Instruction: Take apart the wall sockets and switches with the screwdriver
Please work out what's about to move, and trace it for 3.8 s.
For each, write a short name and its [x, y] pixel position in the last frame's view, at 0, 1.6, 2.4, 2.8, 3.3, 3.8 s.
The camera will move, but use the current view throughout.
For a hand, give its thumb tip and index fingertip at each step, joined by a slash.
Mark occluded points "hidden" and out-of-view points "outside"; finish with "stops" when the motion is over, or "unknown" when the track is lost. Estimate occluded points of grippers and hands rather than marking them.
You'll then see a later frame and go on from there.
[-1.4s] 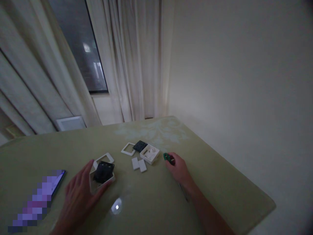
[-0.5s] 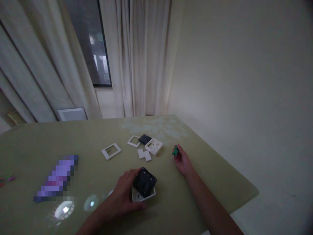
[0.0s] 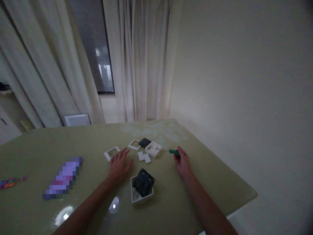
green-handled screwdriver: [171, 151] hidden [174, 144] [153, 150] [147, 159] [147, 162]
dark socket module with white face: [143, 182] [147, 189] [136, 177] [136, 179] [140, 188] [142, 191]
white socket back box: [141, 193] [144, 195] [142, 180] stops
left hand: [130, 159]/[130, 151] [144, 200]/[143, 179] [132, 174]/[133, 177] [132, 177]/[133, 178] [132, 183]/[137, 183] [135, 185]/[142, 169]

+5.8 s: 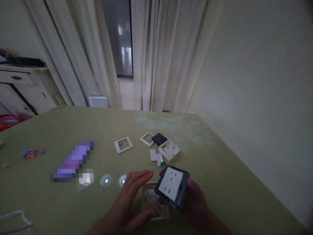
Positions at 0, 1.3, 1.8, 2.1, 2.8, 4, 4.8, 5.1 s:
dark socket module with white face: [172, 185] [153, 200] stops
white socket back box: [154, 202] [156, 217] [157, 216] [153, 217] stops
left hand: [154, 212]/[152, 176] [146, 220]/[154, 185] [150, 220]/[155, 186] [123, 157]/[122, 149] [124, 150]/[123, 144] [145, 189]/[147, 194] [143, 198]/[146, 204] [138, 198]/[145, 204]
right hand: [189, 179]/[166, 170] [166, 170]/[164, 172] [164, 174]/[162, 174] [164, 173]/[162, 173] [162, 171]/[161, 171] stops

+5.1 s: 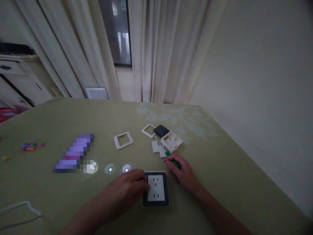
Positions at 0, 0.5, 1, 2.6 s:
green-handled screwdriver: [168, 153] [171, 150] [160, 157] [147, 183]
left hand: [142, 187]/[149, 193] [152, 209]/[156, 169] [150, 206]/[155, 178] [148, 200]/[156, 180]
right hand: [166, 161]/[165, 163] [174, 158]/[175, 151] [149, 158]/[152, 151] [148, 191]/[128, 184]

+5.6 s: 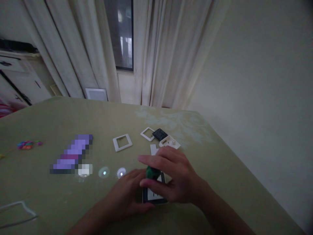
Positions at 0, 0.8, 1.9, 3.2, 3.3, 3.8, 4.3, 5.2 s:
green-handled screwdriver: [152, 174] hidden [153, 165] [151, 172] [152, 176] [183, 151] [184, 155] [187, 150]
dark socket module with white face: [155, 191] [151, 193] [155, 189] [155, 189] [155, 193] [163, 198] stops
left hand: [150, 204]/[153, 183] [150, 202]/[155, 181] [149, 202]/[153, 178] [150, 202]/[154, 178] [151, 202]/[153, 181] [138, 155]/[138, 150] [123, 140]/[121, 135] [164, 180]/[163, 185]
right hand: [146, 176]/[140, 158] [150, 174]/[140, 159] [148, 171]/[142, 157] [151, 179]/[141, 165] [145, 188]/[144, 173] [196, 154]/[200, 156] [198, 155]/[196, 159] [200, 150]/[198, 154]

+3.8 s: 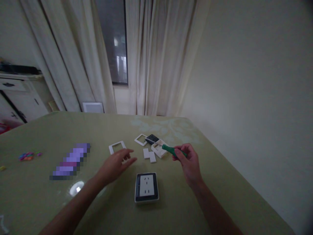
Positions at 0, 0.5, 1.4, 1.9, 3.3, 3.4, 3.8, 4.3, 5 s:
green-handled screwdriver: [167, 148] [170, 153] [173, 149] [172, 148] [171, 150] [171, 150] [169, 158] [159, 157] [159, 156]
dark socket module with white face: [147, 186] [147, 186] [147, 186] [147, 186] [147, 186] [147, 186] [150, 178] [149, 176] [149, 176]
white socket back box: [147, 201] [147, 201] [147, 201] [147, 201] [147, 201] [147, 201] [157, 188] stops
left hand: [132, 158]/[132, 154] [119, 147]/[117, 143] [154, 176]/[154, 182] [153, 179]/[158, 185] [154, 185]/[153, 191] [154, 186]/[156, 185] [152, 195]/[156, 168] [151, 192]/[155, 168] [151, 193]/[154, 178]
right hand: [176, 148]/[182, 151] [180, 151]/[180, 156] [182, 147]/[183, 152] [182, 147]/[183, 151] [181, 148]/[182, 152] [181, 147]/[183, 151] [168, 145]/[170, 145] [155, 144]/[157, 145] [156, 141]/[157, 143]

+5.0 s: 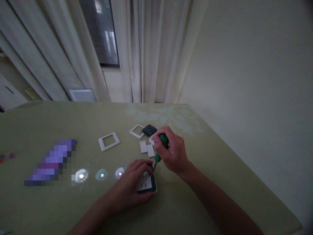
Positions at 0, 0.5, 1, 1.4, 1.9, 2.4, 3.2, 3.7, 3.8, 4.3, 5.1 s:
green-handled screwdriver: [158, 157] [154, 160] [150, 162] [153, 159] [154, 158] [152, 162] [152, 161] [150, 160] [155, 161] [149, 161] [152, 157]
left hand: [150, 192]/[153, 176] [149, 189]/[154, 170] [152, 192]/[155, 166] stops
right hand: [154, 138]/[155, 140] [145, 166]/[137, 148] [151, 162]/[139, 146] [151, 161]/[141, 144] [150, 161]/[141, 138] [152, 160]/[141, 143] [151, 166]/[141, 146] [151, 160]/[140, 141] [149, 162]/[141, 143] [149, 164]/[138, 147] [149, 164]/[139, 143]

